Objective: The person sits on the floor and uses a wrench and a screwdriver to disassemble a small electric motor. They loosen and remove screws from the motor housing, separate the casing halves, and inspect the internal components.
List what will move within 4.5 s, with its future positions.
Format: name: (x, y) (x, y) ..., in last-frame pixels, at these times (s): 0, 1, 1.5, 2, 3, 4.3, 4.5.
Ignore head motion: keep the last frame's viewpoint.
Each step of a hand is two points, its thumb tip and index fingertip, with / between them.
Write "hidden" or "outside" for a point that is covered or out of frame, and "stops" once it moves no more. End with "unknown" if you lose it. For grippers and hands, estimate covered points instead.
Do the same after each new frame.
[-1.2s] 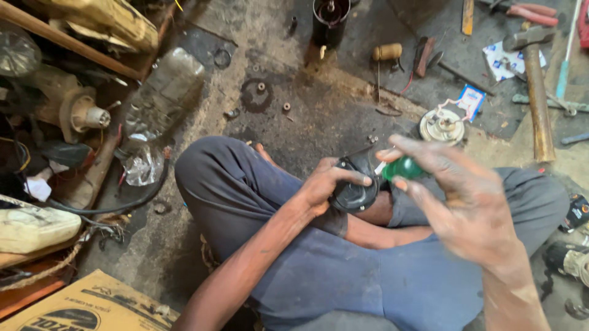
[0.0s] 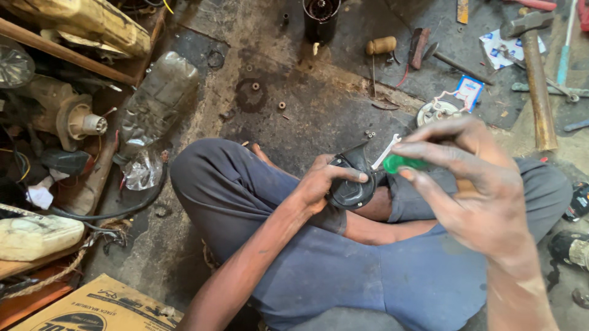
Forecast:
black motor housing: (351, 182) (339, 177) (330, 175) (330, 162) (326, 157) (323, 153) (321, 152)
green-handled screwdriver: (401, 165) (407, 194) (381, 192) (388, 138) (391, 146) (401, 157) (383, 161)
small silver wrench: (386, 153) (385, 138) (382, 142) (378, 118) (362, 183) stops
left hand: (361, 177)/(363, 170) (349, 174)/(355, 163) (339, 173)/(347, 164) (337, 154)/(338, 149) (332, 148)/(333, 142) (320, 140)/(326, 138) (315, 137)/(321, 135)
right hand: (404, 171)/(400, 143) (396, 152)/(389, 157) (364, 156)/(356, 161) (379, 137)/(389, 135) (372, 142)/(367, 127) (378, 153)/(375, 145) (376, 148)/(379, 133)

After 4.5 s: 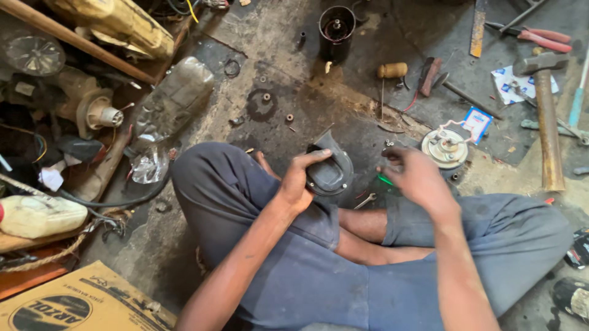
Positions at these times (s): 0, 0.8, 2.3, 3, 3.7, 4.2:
black motor housing: (329, 167) (367, 160) (377, 167) (372, 164) (375, 160) (366, 162)
round metal motor cover: hidden (362, 168) (368, 165) (330, 134) (306, 167) (290, 162)
left hand: (324, 153)/(330, 151) (360, 171)/(352, 145) (367, 174)/(360, 152) (307, 123)/(322, 120) (317, 145)/(302, 153) (354, 156)/(350, 144)
right hand: (384, 170)/(389, 155) (378, 144)/(353, 147) (388, 143)/(359, 146) (399, 138)/(360, 142) (403, 134)/(362, 139) (391, 139)/(359, 140)

